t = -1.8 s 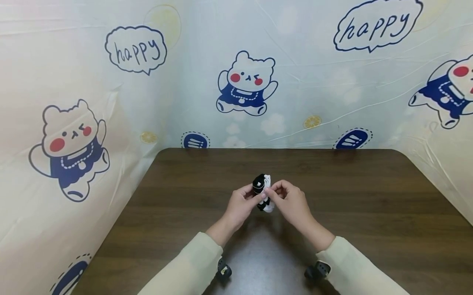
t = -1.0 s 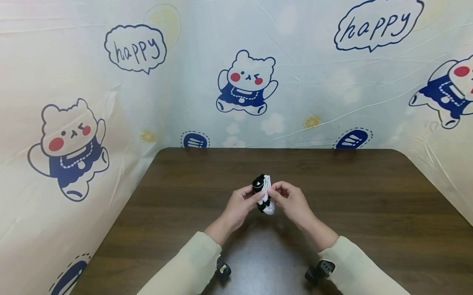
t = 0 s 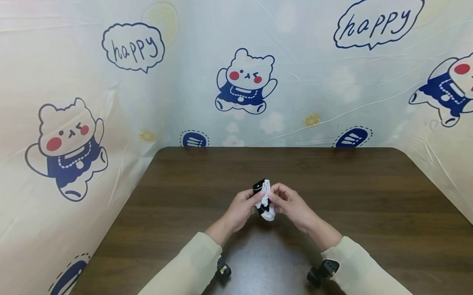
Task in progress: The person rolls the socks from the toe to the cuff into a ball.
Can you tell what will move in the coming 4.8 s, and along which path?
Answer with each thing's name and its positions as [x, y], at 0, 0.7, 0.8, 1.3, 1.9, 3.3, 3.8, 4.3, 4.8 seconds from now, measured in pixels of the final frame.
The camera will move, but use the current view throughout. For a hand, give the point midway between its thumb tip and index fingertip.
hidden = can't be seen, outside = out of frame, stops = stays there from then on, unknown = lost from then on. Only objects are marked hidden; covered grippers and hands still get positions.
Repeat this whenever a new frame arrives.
black and white patterned socks: [264, 200] [264, 205] [264, 204] [265, 202] [266, 205] [274, 217] stops
left hand: [259, 194] [259, 199] [259, 197] [257, 194] [258, 194] [265, 210] [264, 211] [260, 212] [260, 201]
right hand: [261, 196] [263, 202] [265, 202] [273, 196] [267, 198] [264, 194] [262, 195] [262, 196] [261, 201]

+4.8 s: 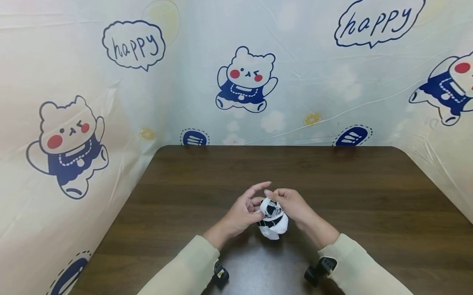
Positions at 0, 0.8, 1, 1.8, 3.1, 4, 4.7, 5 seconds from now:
black and white patterned socks: [273, 218] [274, 216] [270, 211] [266, 207] [269, 212] [264, 207] [262, 196] [263, 194]
left hand: [261, 200] [261, 204] [257, 201] [254, 197] [259, 204] [255, 199] [251, 187] [253, 185]
right hand: [262, 199] [265, 197] [269, 198] [271, 212] [270, 209] [269, 217] [273, 216] [270, 218]

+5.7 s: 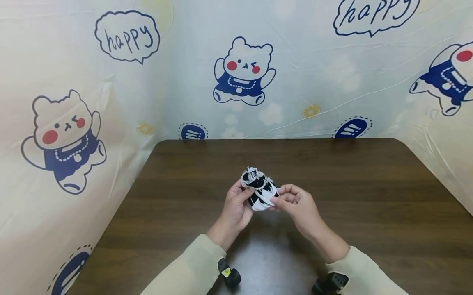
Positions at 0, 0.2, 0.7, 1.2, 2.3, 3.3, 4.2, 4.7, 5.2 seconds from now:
black and white patterned socks: [259, 189] [260, 189] [261, 191] [266, 191] [269, 196] [268, 197] [266, 199] [266, 200] [268, 206]
left hand: [249, 182] [249, 182] [250, 184] [253, 187] [256, 192] [260, 190] [259, 189] [262, 189] [267, 197]
right hand: [268, 200] [268, 199] [269, 201] [279, 193] [278, 197] [277, 203] [274, 202] [270, 203] [269, 200]

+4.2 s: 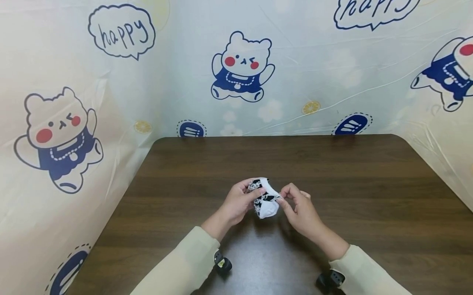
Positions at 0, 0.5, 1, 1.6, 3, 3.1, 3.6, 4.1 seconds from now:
black and white patterned socks: [265, 197] [265, 199] [267, 204] [270, 201] [265, 173] [265, 175] [268, 184] [269, 186]
left hand: [258, 187] [261, 187] [265, 196] [266, 202] [253, 172] [254, 173] [257, 183] [257, 185]
right hand: [273, 200] [269, 201] [267, 198] [273, 188] [266, 176] [267, 177] [269, 184] [270, 187]

